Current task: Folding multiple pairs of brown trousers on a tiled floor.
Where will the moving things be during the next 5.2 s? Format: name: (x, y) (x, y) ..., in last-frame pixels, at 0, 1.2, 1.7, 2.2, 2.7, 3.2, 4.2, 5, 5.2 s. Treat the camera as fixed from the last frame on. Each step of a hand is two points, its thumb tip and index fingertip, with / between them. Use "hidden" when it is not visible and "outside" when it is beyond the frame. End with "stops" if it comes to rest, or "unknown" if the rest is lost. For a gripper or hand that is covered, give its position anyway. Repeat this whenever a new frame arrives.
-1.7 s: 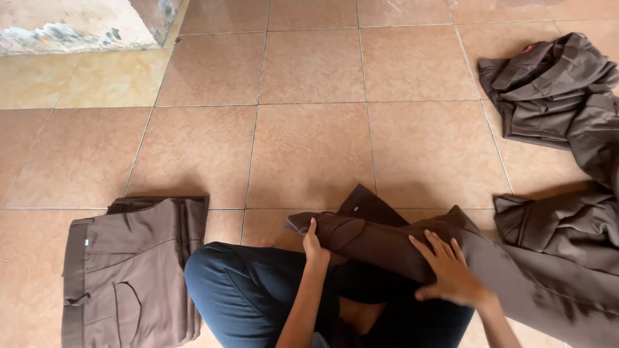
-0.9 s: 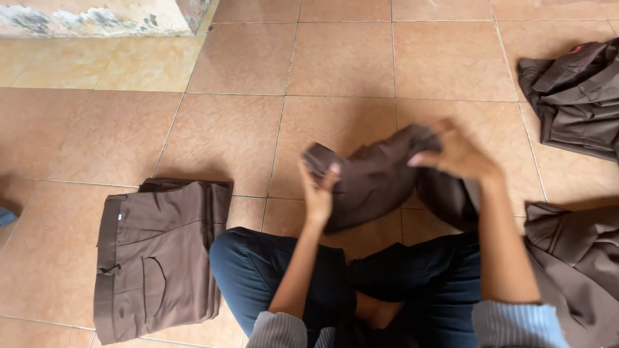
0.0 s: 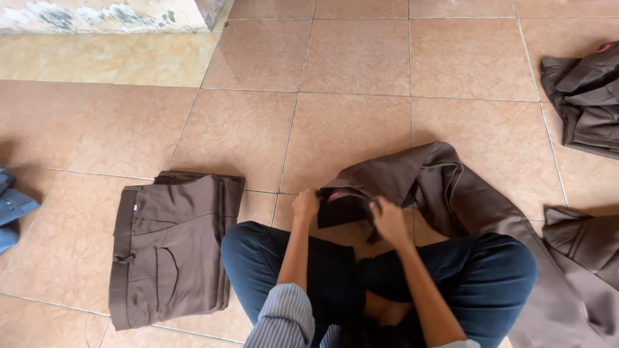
brown trousers: (455, 189) (447, 199) (467, 208) (463, 203) (452, 205) (377, 214) (398, 121) (392, 177) (391, 177)
left hand: (317, 198)/(317, 194) (358, 214)/(347, 212) (400, 224)/(375, 187) (350, 182)/(351, 183) (344, 188)/(345, 182) (270, 164)/(302, 157) (290, 143)/(292, 142) (339, 223)/(315, 225) (331, 212)/(314, 222)
right hand: (371, 204)/(376, 200) (495, 208)/(472, 188) (410, 182)/(396, 165) (399, 203)/(390, 184) (383, 187)/(384, 176) (387, 215)/(380, 199) (465, 167)/(464, 167) (405, 211)/(385, 184) (403, 210)/(398, 202)

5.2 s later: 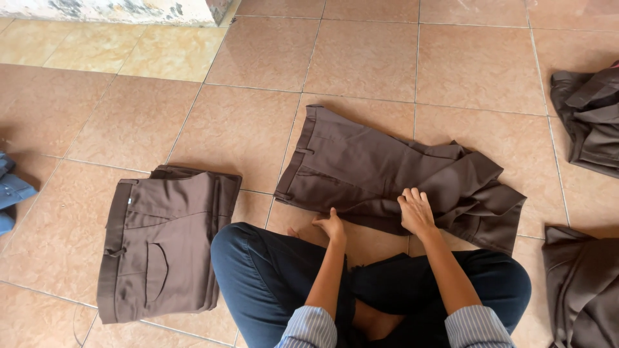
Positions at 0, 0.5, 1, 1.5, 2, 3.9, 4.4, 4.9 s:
brown trousers: (397, 177) (406, 179) (395, 179) (319, 122) (383, 124) (402, 188) (403, 190) (419, 190)
left hand: (334, 209)/(316, 218) (330, 202)/(318, 212) (296, 137)/(292, 149) (187, 32)/(186, 27) (221, 62)/(233, 67) (240, 187)/(251, 193) (249, 179)/(247, 183) (245, 193)/(238, 198)
right hand: (407, 211)/(401, 203) (402, 225)/(397, 227) (413, 217)/(419, 219) (478, 147)/(485, 143) (594, 145)/(579, 105) (544, 262)/(543, 258) (574, 246)/(590, 255) (587, 250)/outside

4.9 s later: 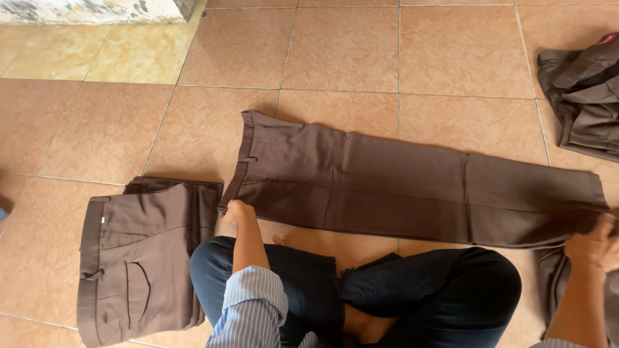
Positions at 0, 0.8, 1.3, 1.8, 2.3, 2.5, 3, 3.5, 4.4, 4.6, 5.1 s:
brown trousers: (406, 189) (417, 187) (404, 187) (394, 189) (388, 184) (378, 184) (390, 181) (390, 176) (384, 174) (382, 174) (367, 172)
left hand: (230, 204)/(223, 210) (271, 178)/(265, 175) (256, 181)/(267, 180) (258, 168)/(255, 170) (235, 164)/(197, 165) (220, 168)/(184, 163) (311, 188)/(318, 177) (313, 192)/(312, 196) (338, 187)/(340, 187) (325, 196)/(327, 195) (373, 192)/(376, 190)
right hand: (579, 237)/(614, 213) (330, 177)/(336, 168) (299, 164)/(308, 161) (264, 193)/(258, 174) (299, 190)/(288, 177) (306, 202)/(296, 196) (317, 183)/(318, 180) (369, 232)/(378, 213) (397, 207)/(399, 206) (410, 203)/(412, 205) (390, 210)/(391, 210)

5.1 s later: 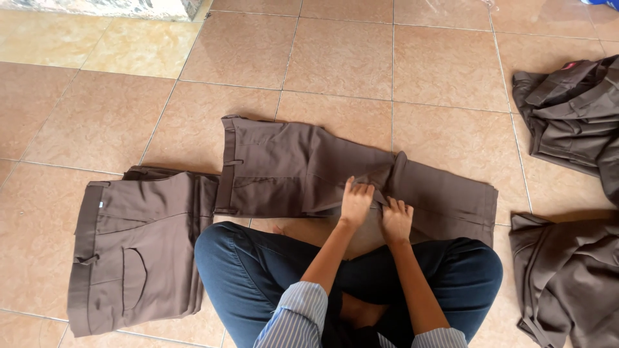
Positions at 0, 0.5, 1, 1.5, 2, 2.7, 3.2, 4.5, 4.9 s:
brown trousers: (363, 172) (369, 173) (402, 187) (402, 184) (412, 188) (411, 185) (406, 180) (386, 181) (392, 180)
left hand: (368, 190)/(371, 189) (372, 212)/(354, 176) (296, 206)/(281, 225) (310, 171)/(296, 171) (334, 166)/(323, 155) (319, 147)/(312, 153) (304, 101)/(302, 97) (332, 207)/(324, 205) (348, 196)/(343, 206)
right hand: (383, 209)/(384, 209) (502, 169)/(504, 159) (526, 251)/(551, 255) (410, 169)/(413, 165) (341, 176)/(340, 165) (318, 165)/(315, 149) (361, 187)/(357, 183) (358, 212)/(352, 211) (362, 209)/(361, 206)

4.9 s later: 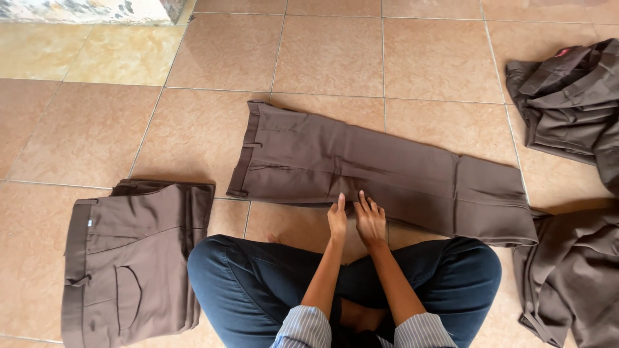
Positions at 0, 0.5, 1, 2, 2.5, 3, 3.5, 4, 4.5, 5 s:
brown trousers: (387, 176) (369, 167) (356, 127) (355, 174) (356, 177) (350, 179) (357, 178) (362, 182) (371, 185) (372, 183)
left hand: (343, 194)/(339, 204) (293, 156)/(296, 169) (250, 119)/(255, 130) (291, 206)/(266, 213) (298, 209)/(283, 214) (295, 192)/(280, 206) (293, 199)/(289, 208) (287, 200)/(285, 205) (335, 199)/(323, 209) (232, 195)/(225, 213)
right hand: (357, 207)/(356, 203) (415, 198)/(413, 200) (481, 116)/(473, 105) (480, 213)/(503, 214) (487, 208)/(497, 213) (461, 204)/(467, 209) (501, 196)/(507, 196) (516, 231)/(540, 218) (343, 223)/(334, 189) (356, 209)/(353, 208)

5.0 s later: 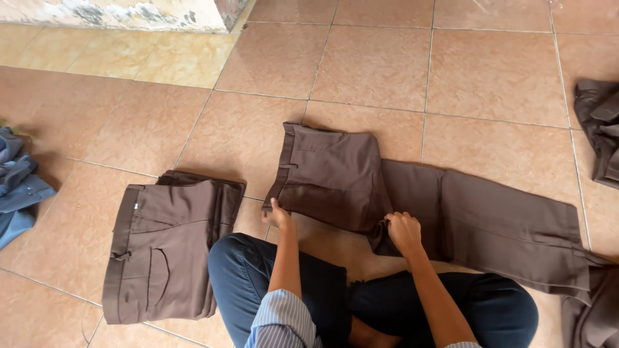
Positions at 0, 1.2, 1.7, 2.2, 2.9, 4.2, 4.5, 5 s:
brown trousers: (411, 198) (412, 213) (411, 206) (384, 202) (402, 211) (421, 220) (425, 213) (429, 218)
left hand: (270, 194)/(263, 210) (349, 152)/(332, 155) (284, 120)/(274, 114) (229, 174)/(222, 169) (252, 201)/(240, 195) (302, 200)/(296, 196) (317, 199)/(288, 161) (295, 163)/(293, 153)
right hand: (391, 223)/(388, 221) (350, 184)/(349, 171) (367, 202)/(359, 180) (369, 246)/(353, 211) (441, 269)/(430, 237) (329, 157)/(324, 129) (320, 157)/(321, 151) (325, 180)/(329, 173)

